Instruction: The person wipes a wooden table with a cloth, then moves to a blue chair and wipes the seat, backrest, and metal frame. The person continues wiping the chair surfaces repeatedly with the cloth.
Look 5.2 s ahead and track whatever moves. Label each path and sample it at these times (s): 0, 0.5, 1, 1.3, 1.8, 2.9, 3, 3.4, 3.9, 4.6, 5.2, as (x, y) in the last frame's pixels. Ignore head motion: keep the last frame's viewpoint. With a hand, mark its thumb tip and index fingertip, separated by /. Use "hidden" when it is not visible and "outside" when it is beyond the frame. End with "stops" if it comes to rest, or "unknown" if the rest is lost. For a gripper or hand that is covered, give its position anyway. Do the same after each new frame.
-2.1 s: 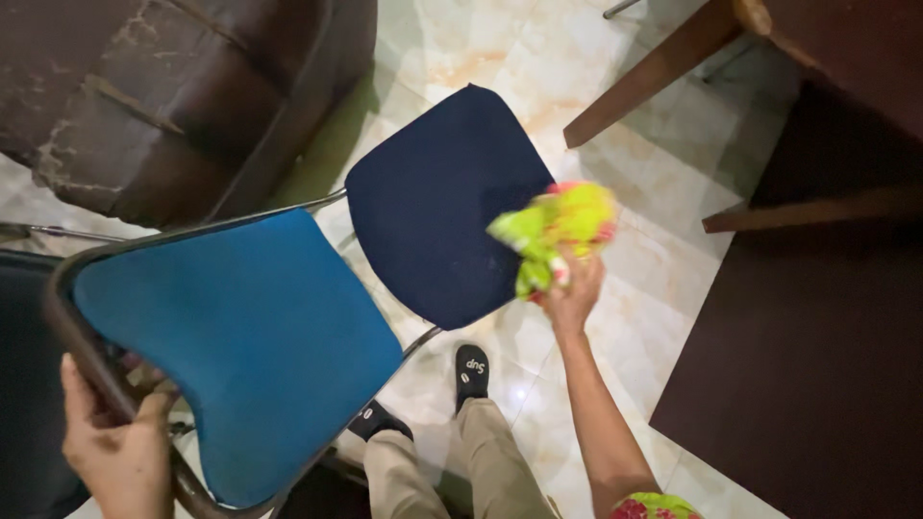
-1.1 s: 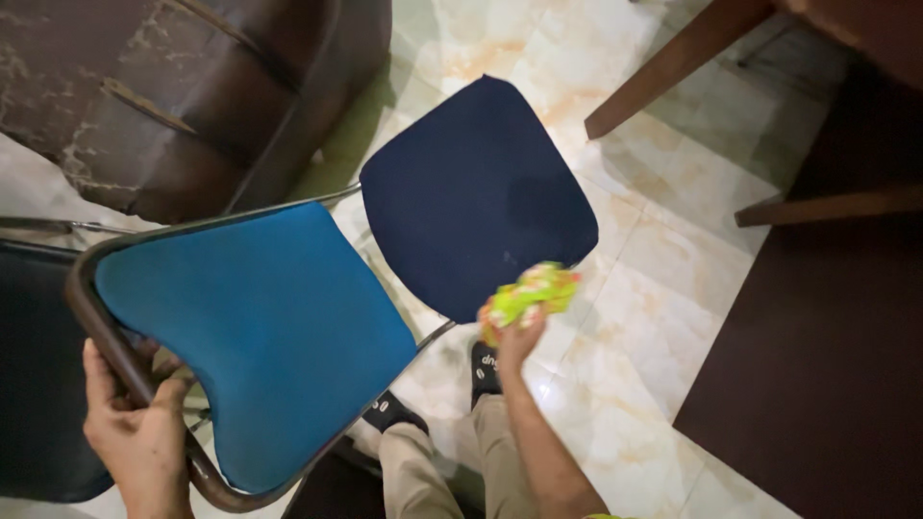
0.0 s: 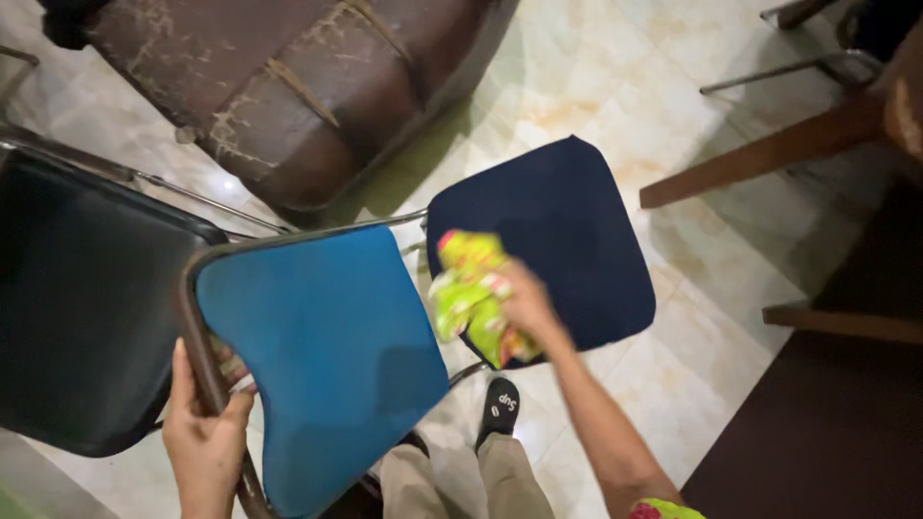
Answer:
blue chair with metal frame: (444, 298) (422, 325) (409, 326) (407, 329) (417, 320) (407, 335) (401, 329) (354, 323) (353, 314) (351, 314) (344, 316)
lime green floral cloth: (476, 291) (525, 193) (432, 311) (435, 323) (467, 303) (577, 293) (580, 294) (523, 338) (483, 345) (451, 361) (440, 331)
left hand: (246, 391)/(187, 339) (218, 474)/(165, 422) (218, 470)/(162, 424) (224, 466)/(165, 421) (230, 451)/(171, 407) (212, 433)/(156, 385) (195, 426)/(138, 376) (114, 352)/(74, 319) (139, 312)/(121, 294) (429, 413)/(383, 370) (469, 404)/(416, 362)
right hand: (501, 296)/(488, 265) (502, 227)/(496, 182) (418, 334)/(397, 310) (427, 351)/(405, 329) (492, 296)/(488, 276) (585, 289)/(604, 250) (590, 285)/(606, 251) (533, 335)/(538, 292) (492, 354)/(502, 304) (466, 370)/(468, 325) (443, 340)/(458, 305)

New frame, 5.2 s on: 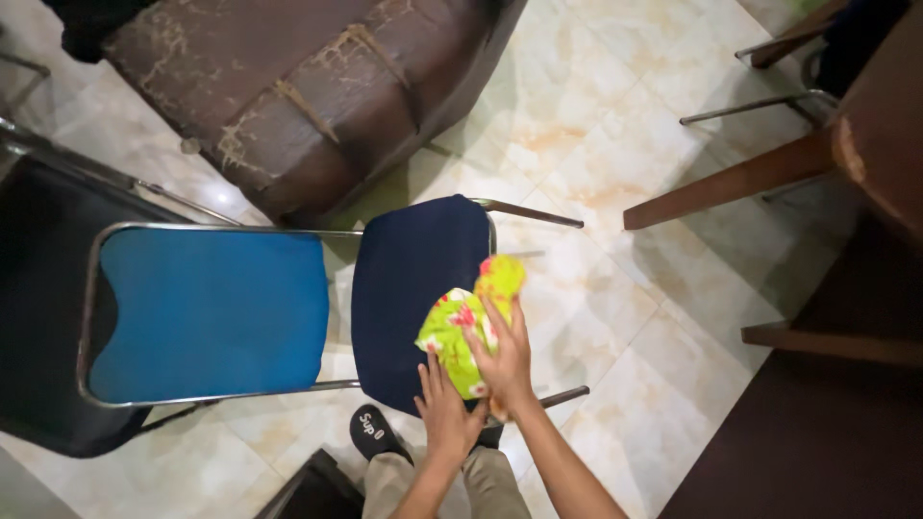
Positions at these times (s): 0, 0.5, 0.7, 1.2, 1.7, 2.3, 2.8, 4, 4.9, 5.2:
blue chair with metal frame: (369, 310) (380, 293) (378, 296) (368, 303) (362, 303) (364, 289) (375, 286) (390, 268) (413, 249) (418, 245)
lime green floral cloth: (467, 324) (487, 283) (467, 328) (463, 317) (458, 311) (450, 383) (470, 289) (498, 224) (505, 200) (554, 218)
left hand: (490, 398)/(439, 356) (499, 361)/(478, 313) (484, 398)/(464, 349) (467, 405)/(436, 360) (467, 410)/(441, 369) (435, 389)/(390, 333) (370, 340)/(351, 301) (472, 265)/(443, 232) stops
right hand: (469, 333)/(484, 300) (493, 307)/(513, 269) (472, 359)/(504, 306) (486, 322)/(488, 283) (483, 339)/(484, 294) (454, 423)/(473, 383) (470, 292)/(502, 250) (505, 223)/(509, 195) (516, 227)/(506, 190) (552, 238)/(551, 210)

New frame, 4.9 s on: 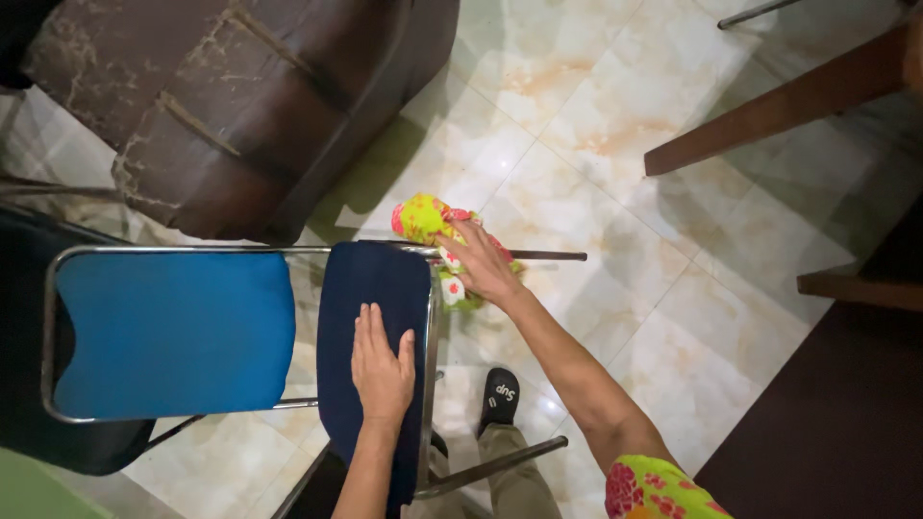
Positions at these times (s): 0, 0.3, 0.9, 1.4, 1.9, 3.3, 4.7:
blue chair with metal frame: (335, 334) (339, 329) (339, 323) (341, 323) (345, 321) (327, 336) (317, 384)
lime green floral cloth: (444, 245) (514, 243) (426, 232) (523, 252) (520, 244) (454, 262) (450, 488)
left hand: (409, 333)/(372, 306) (408, 333)/(371, 307) (410, 329)/(373, 303) (412, 331)/(374, 305) (413, 331)/(376, 302) (414, 331)/(377, 304) (336, 407)/(310, 397)
right hand: (464, 270)/(440, 236) (516, 265)/(509, 236) (456, 268)/(427, 235) (526, 258)/(520, 240) (524, 266)/(506, 240) (418, 235)/(429, 237) outside/(435, 503)

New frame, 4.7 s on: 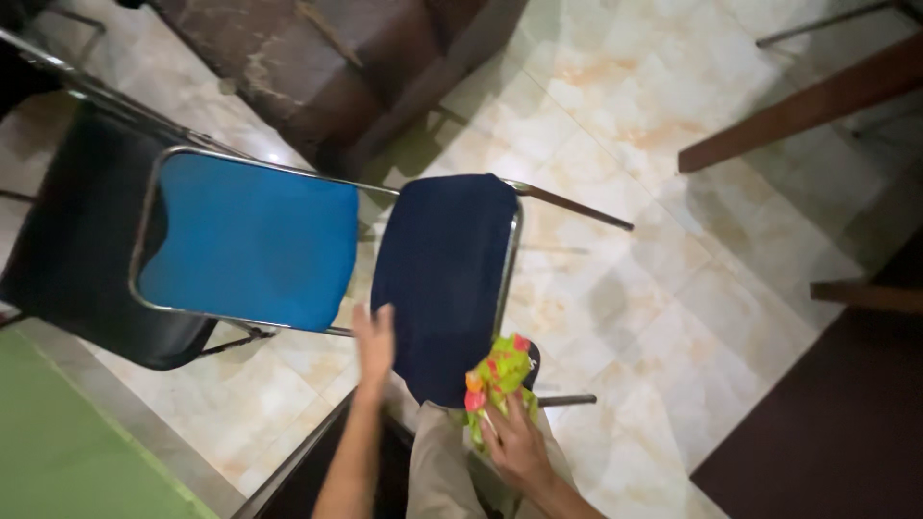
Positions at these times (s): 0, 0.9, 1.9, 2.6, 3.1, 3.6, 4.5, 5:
blue chair with metal frame: (388, 270) (417, 293) (416, 271) (477, 256) (505, 272) (483, 295) (461, 315) (466, 303)
lime green floral cloth: (499, 383) (588, 376) (612, 186) (606, 178) (587, 262) (554, 282) (536, 311) (535, 303)
left hand: (386, 306)/(360, 295) (256, 353)/(272, 353) (239, 369)/(242, 374) (340, 164)/(333, 190) (363, 201)/(349, 229) (453, 75)/outside (387, 274)/(380, 295) (467, 315)/(417, 275)
right hand: (483, 422)/(483, 394) (560, 422)/(585, 382) (592, 205)/(609, 160) (573, 185)/(578, 175) (571, 265)/(575, 261) (532, 290)/(541, 273) (529, 299)/(531, 294) (539, 304)/(541, 294)

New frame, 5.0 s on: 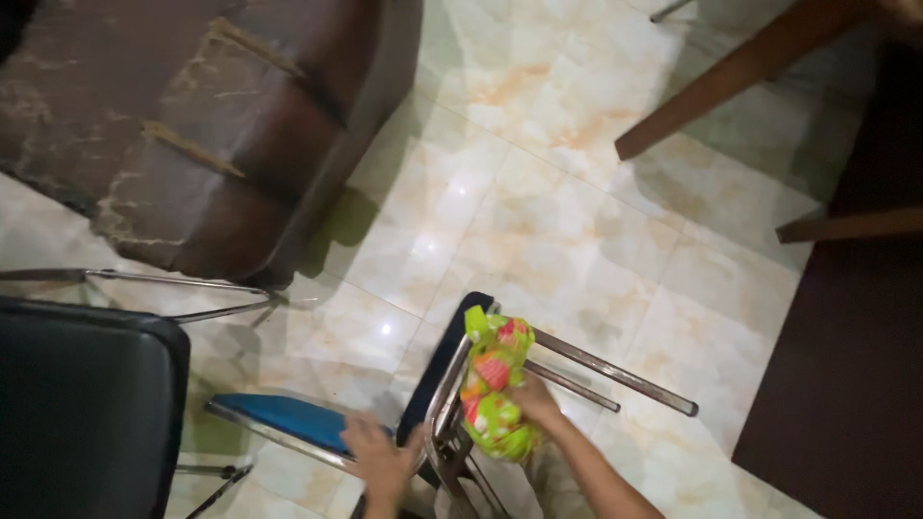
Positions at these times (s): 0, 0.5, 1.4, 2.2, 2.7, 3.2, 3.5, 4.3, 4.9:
blue chair with metal frame: (425, 411) (419, 386) (435, 386) (428, 405) (424, 431) (426, 426) (441, 429) (485, 426) (589, 378)
lime green floral cloth: (495, 383) (506, 297) (570, 340) (626, 375) (627, 373) (736, 439) (513, 422) (607, 375) (740, 301)
left hand: (429, 428)/(364, 403) (477, 402)/(460, 349) (489, 418)/(471, 362) (506, 409)/(470, 364) (306, 449)/(295, 475) (278, 440)/(259, 457) (293, 442)/(292, 462) (246, 491)/outside (372, 451)/(338, 458)
right hand: (499, 385)/(498, 370) (486, 326)/(499, 292) (572, 365)/(573, 314) (605, 360)/(612, 345) (658, 388)/(670, 350) (610, 410)/(619, 390) (536, 394)/(527, 390) (612, 367)/(606, 351) (755, 277)/(743, 254)

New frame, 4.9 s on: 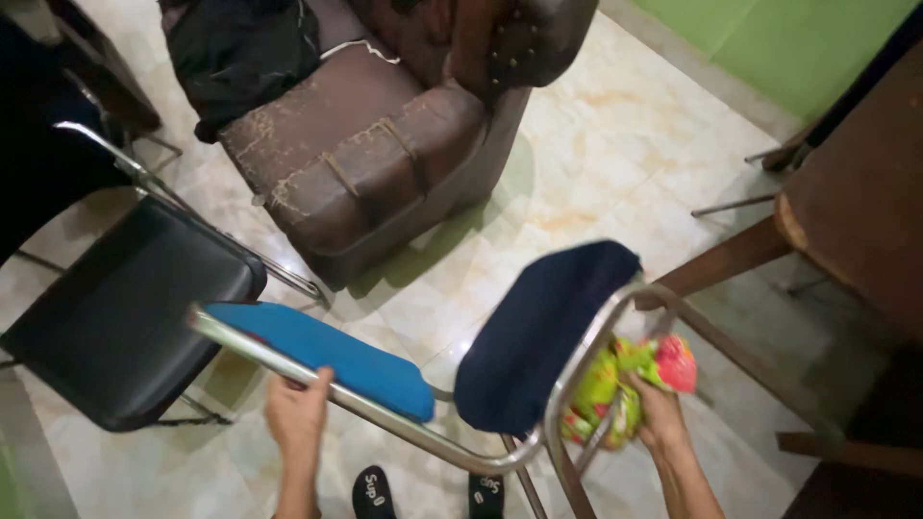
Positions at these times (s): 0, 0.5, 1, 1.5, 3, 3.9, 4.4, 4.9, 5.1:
blue chair with metal frame: (483, 382) (517, 439) (406, 317) (441, 337) (455, 386) (455, 386) (455, 386) (455, 386) (468, 377)
lime green floral cloth: (620, 389) (630, 429) (552, 340) (538, 460) (360, 484) (298, 447) (359, 425) (427, 337) (407, 358)
left hand: (329, 370)/(307, 371) (380, 405)/(358, 411) (374, 374)/(347, 377) (397, 448)/(381, 450) (316, 408)/(300, 381) outside/(290, 491) (329, 425)/(305, 403) (293, 416)/(259, 386) (395, 480)/(375, 444)
right hand: (631, 372)/(631, 357) (633, 408)/(630, 401) (534, 331)/(538, 322) (543, 449)/(538, 436) outside/(350, 496) outside/(294, 447) (375, 454)/(362, 379) (443, 336)/(427, 322) (406, 384)/(396, 362)

